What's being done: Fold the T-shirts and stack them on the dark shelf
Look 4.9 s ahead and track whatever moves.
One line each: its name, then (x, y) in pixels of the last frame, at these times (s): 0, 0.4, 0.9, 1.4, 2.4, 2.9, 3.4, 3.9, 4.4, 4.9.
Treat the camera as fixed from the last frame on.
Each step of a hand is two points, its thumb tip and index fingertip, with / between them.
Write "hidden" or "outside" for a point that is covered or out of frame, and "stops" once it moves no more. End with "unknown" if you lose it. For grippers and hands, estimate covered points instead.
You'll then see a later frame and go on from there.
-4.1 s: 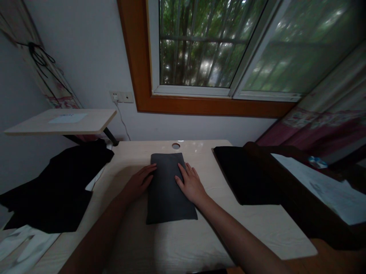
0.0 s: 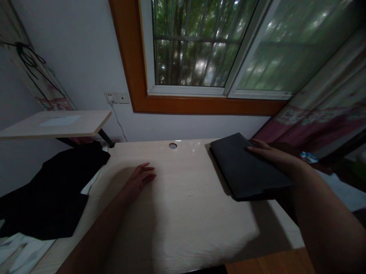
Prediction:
left hand: (148, 173)/(149, 165) (148, 173)/(150, 167) (149, 173)/(150, 168) (149, 174)/(152, 170) stops
right hand: (246, 148)/(249, 142) (260, 172)/(254, 159) unknown

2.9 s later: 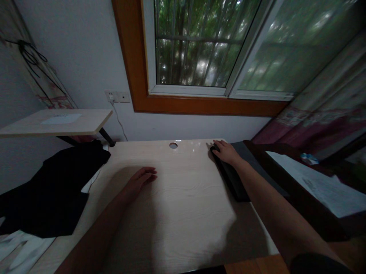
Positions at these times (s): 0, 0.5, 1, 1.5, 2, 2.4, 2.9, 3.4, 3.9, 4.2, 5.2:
black T-shirt with white lettering: (78, 165) (78, 165) (78, 165) (78, 165) (78, 165) (78, 165) (78, 165) (78, 165) (78, 165) (81, 162) (123, 168)
left hand: (150, 174)/(153, 171) (151, 174)/(154, 171) (151, 174)/(153, 171) (150, 174)/(153, 171) (150, 174)/(153, 171) (151, 174)/(153, 171) (150, 174)/(153, 171) (150, 173)/(153, 171) (107, 163)/(107, 154) (90, 167)/(79, 157) (148, 189)/(150, 187)
right hand: (214, 150)/(214, 141) (205, 163)/(201, 154) (217, 157)/(215, 145) (227, 156)/(228, 149) (229, 148)/(229, 145) (232, 155)/(232, 149) (247, 165)/(248, 162) (214, 167)/(207, 161) (186, 177)/(179, 171) (187, 177)/(180, 172) (185, 178)/(179, 170)

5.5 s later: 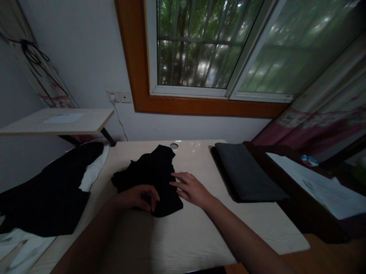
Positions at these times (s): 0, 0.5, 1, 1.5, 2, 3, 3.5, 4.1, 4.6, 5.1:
black T-shirt with white lettering: (151, 177) (151, 177) (150, 179) (159, 192) (160, 176) (159, 174) (159, 176) (159, 181) (159, 186) (153, 184)
left hand: (151, 211)/(158, 200) (144, 173)/(146, 166) (146, 175)/(145, 162) (145, 193)/(147, 191) (122, 167)/(119, 169) (142, 173)/(144, 164) (143, 175)/(145, 170) (147, 179)/(147, 181) (145, 178)/(144, 178) (121, 165)/(118, 169)
right hand: (178, 191)/(170, 182) (180, 184)/(174, 183) (180, 184)/(173, 175) (182, 186)/(173, 175) (193, 175)/(192, 176) (186, 179)/(179, 170) (185, 181)/(182, 179) (201, 171)/(200, 169) (188, 179)/(185, 172) (193, 176)/(190, 170)

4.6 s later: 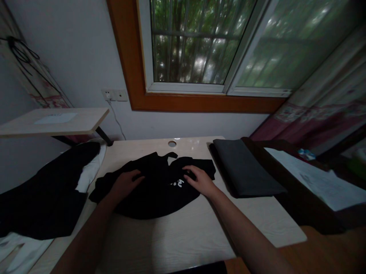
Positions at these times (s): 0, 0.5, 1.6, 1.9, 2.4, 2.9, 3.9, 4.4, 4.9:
left hand: (143, 177)/(142, 177) (117, 165)/(115, 169) (151, 205)/(145, 208) (151, 184)/(153, 181) (156, 192)/(161, 183) (131, 168)/(133, 165) (144, 179)/(144, 166) (127, 166)/(129, 164) (123, 165)/(124, 162)
right hand: (187, 176)/(183, 170) (192, 174)/(188, 167) (182, 184)/(172, 171) (183, 182)/(178, 179) (184, 185)/(175, 179) (189, 174)/(186, 171) (201, 168)/(193, 167) (189, 175)/(188, 164) (205, 166)/(203, 162)

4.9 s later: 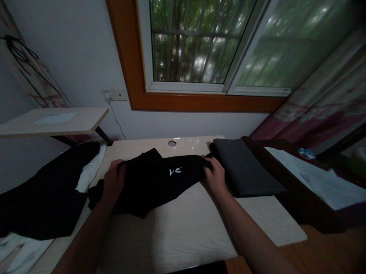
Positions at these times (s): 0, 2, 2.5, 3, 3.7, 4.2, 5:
black T-shirt with white lettering: (152, 181) (153, 198) (145, 188) (172, 204) (178, 208) (172, 198) (169, 203)
left hand: (123, 165)/(124, 162) (152, 177)/(149, 164) unknown
right hand: (205, 165)/(203, 161) (171, 173)/(165, 167) (159, 190)/(158, 200) unknown

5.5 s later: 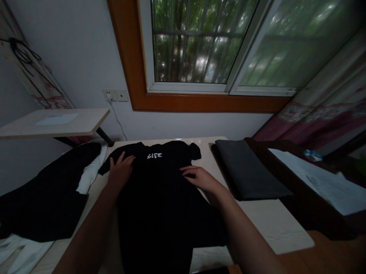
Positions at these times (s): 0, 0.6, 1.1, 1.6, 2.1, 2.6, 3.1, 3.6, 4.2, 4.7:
black T-shirt with white lettering: (160, 204) (166, 199) (163, 198) (162, 199) (161, 197) (160, 190) (159, 186) (159, 189) (159, 190) (158, 172)
left hand: (130, 167)/(137, 159) (141, 166)/(137, 170) (136, 165)/(137, 159) (136, 164)/(137, 161) (139, 166)/(140, 161) (143, 163)/(143, 156) (142, 157)/(144, 151) (137, 166)/(139, 161) (131, 174)/(134, 166) (131, 161)/(135, 153)
right hand: (185, 178)/(181, 177) (199, 165)/(195, 162) (195, 164)/(192, 160) (189, 171)/(188, 175) (187, 171)/(183, 166) (183, 166)/(180, 158) (183, 168)/(180, 159) (188, 178)/(183, 168) (186, 184)/(182, 173) (181, 169)/(179, 160)

